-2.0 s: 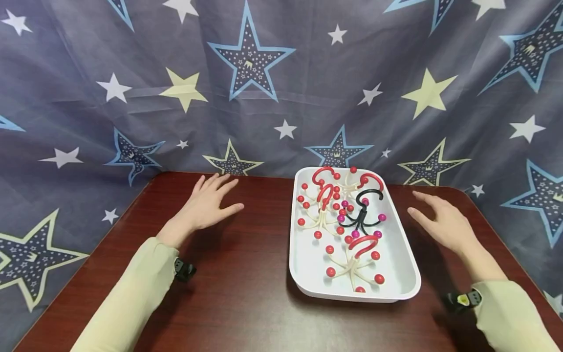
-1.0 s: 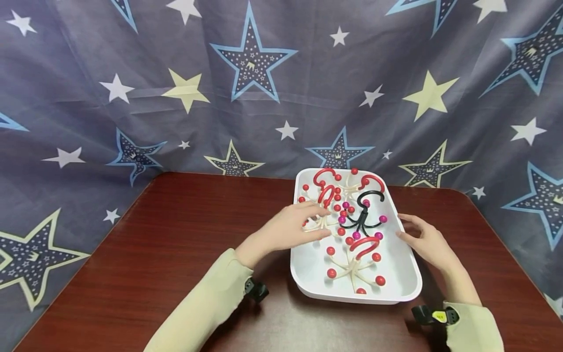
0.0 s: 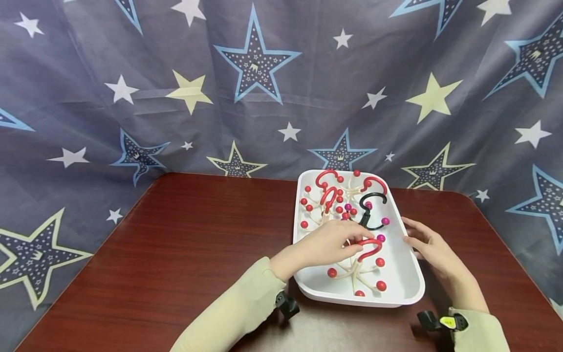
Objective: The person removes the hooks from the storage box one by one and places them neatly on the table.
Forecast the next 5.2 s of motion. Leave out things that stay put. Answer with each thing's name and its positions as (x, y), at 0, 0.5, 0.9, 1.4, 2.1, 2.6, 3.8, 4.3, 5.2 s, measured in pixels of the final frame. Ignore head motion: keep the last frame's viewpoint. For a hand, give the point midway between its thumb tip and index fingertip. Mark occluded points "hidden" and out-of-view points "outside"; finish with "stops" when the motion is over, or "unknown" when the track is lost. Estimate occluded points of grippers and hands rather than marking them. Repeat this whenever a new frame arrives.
cream hook hanger with red top and red ball tips: (356, 267) (352, 262) (340, 243) (308, 224) (272, 200) (267, 194) stops
left hand: (361, 243) (358, 234) (343, 213) (305, 190) (266, 170) (258, 166) (259, 168) (276, 168) (330, 194)

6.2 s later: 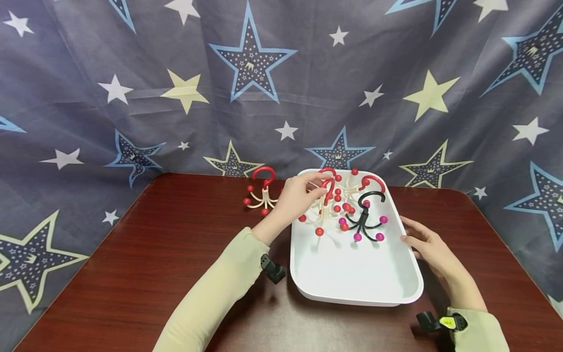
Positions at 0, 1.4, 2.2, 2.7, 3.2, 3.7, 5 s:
cream hook hanger with red top and red ball tips: (325, 209) (262, 204) (230, 193) (226, 187) (227, 186) (227, 192) (227, 192)
left hand: (322, 183) (255, 170) (219, 161) (214, 156) (214, 158) (215, 164) (273, 164)

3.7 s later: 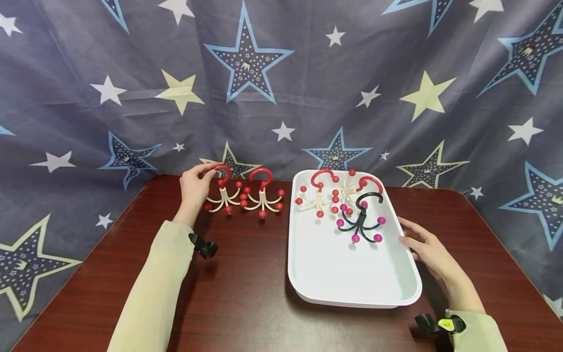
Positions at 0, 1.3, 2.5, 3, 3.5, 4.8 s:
black hook hanger with magenta ball tips: (362, 217) (362, 217) (362, 217) (361, 217) (361, 215) (311, 201)
left hand: (211, 166) (270, 166) (361, 191) (362, 195) (359, 189) (302, 167)

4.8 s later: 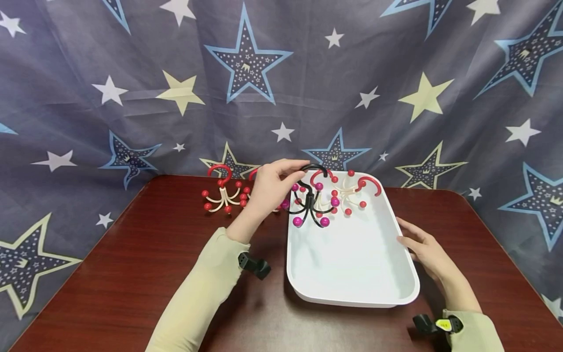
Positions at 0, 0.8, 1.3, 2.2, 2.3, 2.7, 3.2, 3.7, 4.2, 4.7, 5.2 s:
black hook hanger with magenta ball tips: (310, 200) (264, 205) (253, 217) stops
left hand: (301, 167) (252, 176) (240, 189) (239, 200) (240, 200) (254, 191) (287, 181) (322, 179) (345, 182) (361, 180) (370, 180)

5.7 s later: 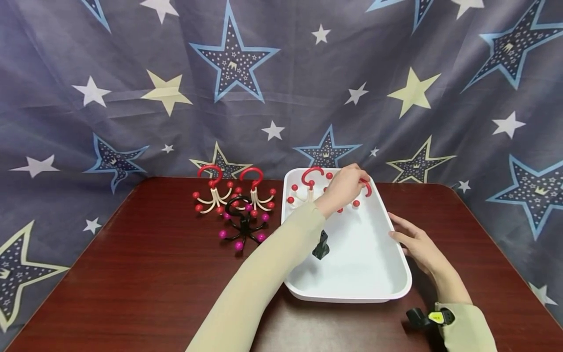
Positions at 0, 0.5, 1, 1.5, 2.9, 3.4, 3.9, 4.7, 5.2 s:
cream hook hanger with red top and red ball tips: (346, 192) (342, 194) (350, 192) (345, 194) (258, 182) (222, 186) (197, 202) (192, 220) (194, 225)
left hand: (360, 181) (350, 174) (352, 165) (348, 160) (251, 135) (209, 141) (182, 161) (177, 188) (179, 195)

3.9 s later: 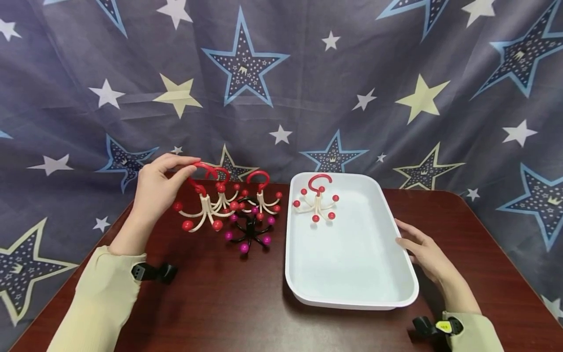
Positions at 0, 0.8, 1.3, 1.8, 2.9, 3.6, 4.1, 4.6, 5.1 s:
cream hook hanger with red top and red ball tips: (206, 202) (201, 220) (202, 226) stops
cream hook hanger with red top and red ball tips: (318, 200) (318, 200) (318, 200) (318, 200) (318, 200) (318, 201) (319, 202) (320, 202) (306, 202)
left hand: (193, 162) (186, 189) (188, 196) (206, 183) (301, 174) (314, 178) (314, 178) (312, 173) (296, 171)

